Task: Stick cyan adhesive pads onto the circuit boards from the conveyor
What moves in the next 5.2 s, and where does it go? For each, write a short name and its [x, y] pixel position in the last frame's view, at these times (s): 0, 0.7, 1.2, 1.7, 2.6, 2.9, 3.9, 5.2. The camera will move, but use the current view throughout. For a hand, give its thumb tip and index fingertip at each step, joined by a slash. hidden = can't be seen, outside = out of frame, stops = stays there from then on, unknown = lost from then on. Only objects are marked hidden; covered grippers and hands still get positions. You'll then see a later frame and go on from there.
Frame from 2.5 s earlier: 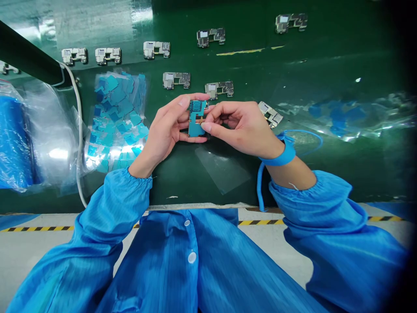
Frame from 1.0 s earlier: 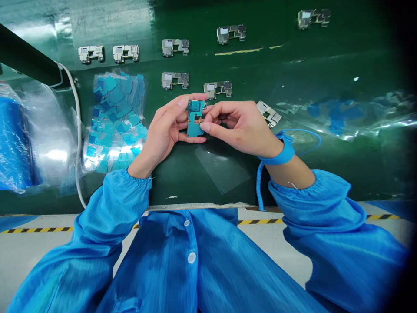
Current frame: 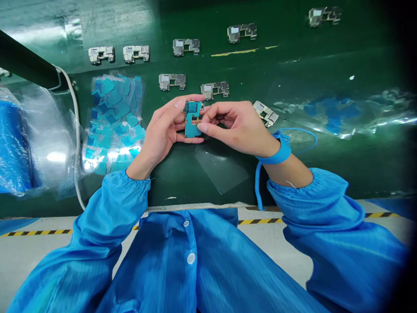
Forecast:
metal-shielded circuit board: [193, 119] [194, 120] [194, 120] [188, 112] [183, 120] [192, 64] [226, 22] [226, 22]
cyan adhesive pad: [193, 119] [193, 120] [194, 120] [188, 111] [183, 119] [191, 63] [225, 22] [225, 22]
metal-shielded circuit board: [186, 47] [186, 47] [186, 47] [186, 47] [186, 47] [186, 47] [223, 6] [182, 142]
cyan adhesive pad: hidden hidden hidden hidden hidden [187, 108] [187, 108] [256, 31]
clear plastic backing sheet: [220, 169] [220, 169] [220, 169] [220, 169] [220, 169] [220, 169] [220, 169] [194, 167]
left hand: [188, 96]/[204, 100] [192, 107]/[204, 100] [199, 116]/[202, 98] [201, 115]/[194, 85] [192, 105]/[187, 98] [170, 88]/[168, 75] [165, 91]/[168, 82] [204, 150]/[200, 154]
right hand: [192, 132]/[204, 131] [192, 133]/[205, 131] [194, 132]/[205, 132] [223, 90]/[222, 101] [192, 125]/[198, 132] [189, 58]/[204, 85] outside [246, 62]/[239, 64]

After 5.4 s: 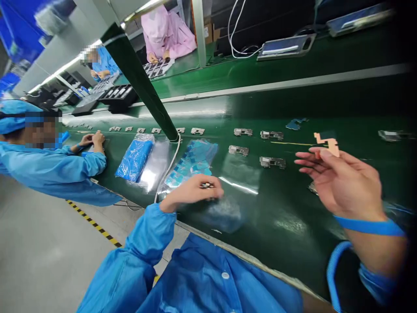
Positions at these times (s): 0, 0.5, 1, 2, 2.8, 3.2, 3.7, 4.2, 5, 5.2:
metal-shielded circuit board: [207, 185] [224, 177] [241, 169] [240, 169] [249, 171] [252, 171] [253, 173] stops
cyan adhesive pad: [327, 143] [290, 157] [271, 165] [260, 170] [257, 173] stops
clear plastic backing sheet: [223, 211] [145, 166] hidden hidden hidden hidden hidden hidden hidden hidden
left hand: [223, 194]/[216, 196] [150, 152]/[148, 152] [268, 167]/[262, 169] [262, 175]/[252, 178] [255, 165]/[255, 162] [249, 158]/[261, 161] [253, 160]/[264, 163] stops
right hand: [308, 154]/[308, 152] [278, 160]/[278, 162] [267, 177]/[269, 153] [269, 176]/[270, 179] [257, 177]/[261, 183] stops

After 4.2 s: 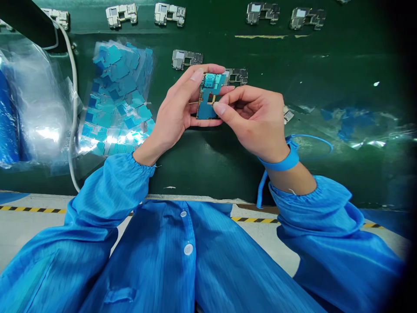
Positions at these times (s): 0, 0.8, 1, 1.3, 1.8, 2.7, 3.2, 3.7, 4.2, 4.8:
metal-shielded circuit board: [207, 96] [209, 96] [210, 96] [210, 96] [212, 95] [216, 92] [231, 62] [222, 87] [236, 42] outside
cyan adhesive pad: [210, 96] [209, 96] [209, 97] [209, 97] [209, 97] [211, 96] [215, 74] [210, 94] [229, 51] [243, 6]
left hand: [211, 69]/[225, 72] [209, 70]/[224, 74] [210, 70]/[224, 73] [209, 68]/[222, 73] [208, 68]/[223, 75] [214, 91]/[221, 70] [217, 104]/[214, 45] [218, 88]/[216, 66] [201, 69]/[197, 56] [179, 63]/[182, 55]
right hand: [212, 107]/[218, 113] [209, 105]/[217, 112] [210, 105]/[217, 113] [209, 105]/[218, 113] [208, 107]/[217, 114] [210, 106]/[217, 111] [239, 82]/[233, 89] [210, 111]/[219, 120] [237, 47]/[240, 78] [220, 8]/outside

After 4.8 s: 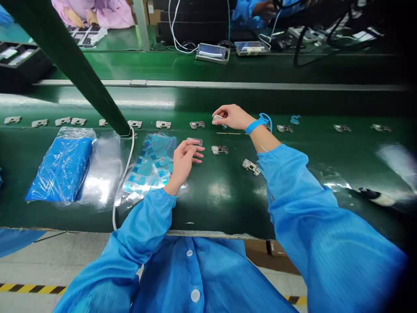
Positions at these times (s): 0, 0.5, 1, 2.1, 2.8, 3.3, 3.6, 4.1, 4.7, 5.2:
metal-shielded circuit board: [218, 118] [246, 131] stops
cyan adhesive pad: [238, 136] [250, 130] stops
metal-shielded circuit board: [197, 124] [165, 128] [186, 138] [198, 155] [202, 156] [207, 161] stops
cyan adhesive pad: hidden hidden [199, 195] [217, 154] [220, 156] [213, 161] stops
clear sheet of cyan pads: hidden [171, 177] [196, 181] [203, 197] stops
left hand: [197, 147]/[198, 143] [162, 129]/[166, 118] [185, 137]/[192, 133] [218, 157]/[209, 146] [210, 151]/[210, 145] [209, 151]/[215, 151] [209, 151]/[216, 151] [212, 152]/[217, 152] stops
right hand: [211, 125]/[213, 120] [179, 145]/[178, 135] [208, 213]/[200, 203] [220, 158]/[222, 160] [221, 162]/[224, 164] [215, 167]/[218, 170] stops

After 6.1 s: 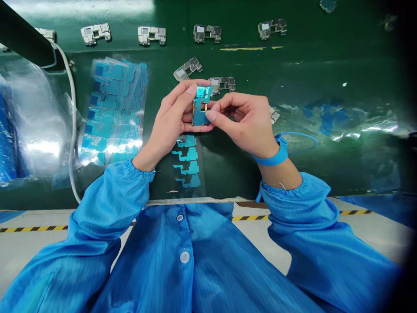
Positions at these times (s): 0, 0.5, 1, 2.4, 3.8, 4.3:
left hand: [200, 84]/[212, 85] [201, 84]/[211, 86] [203, 85]/[211, 87] [199, 81]/[210, 87] [201, 116]/[210, 86] [197, 116]/[210, 85]

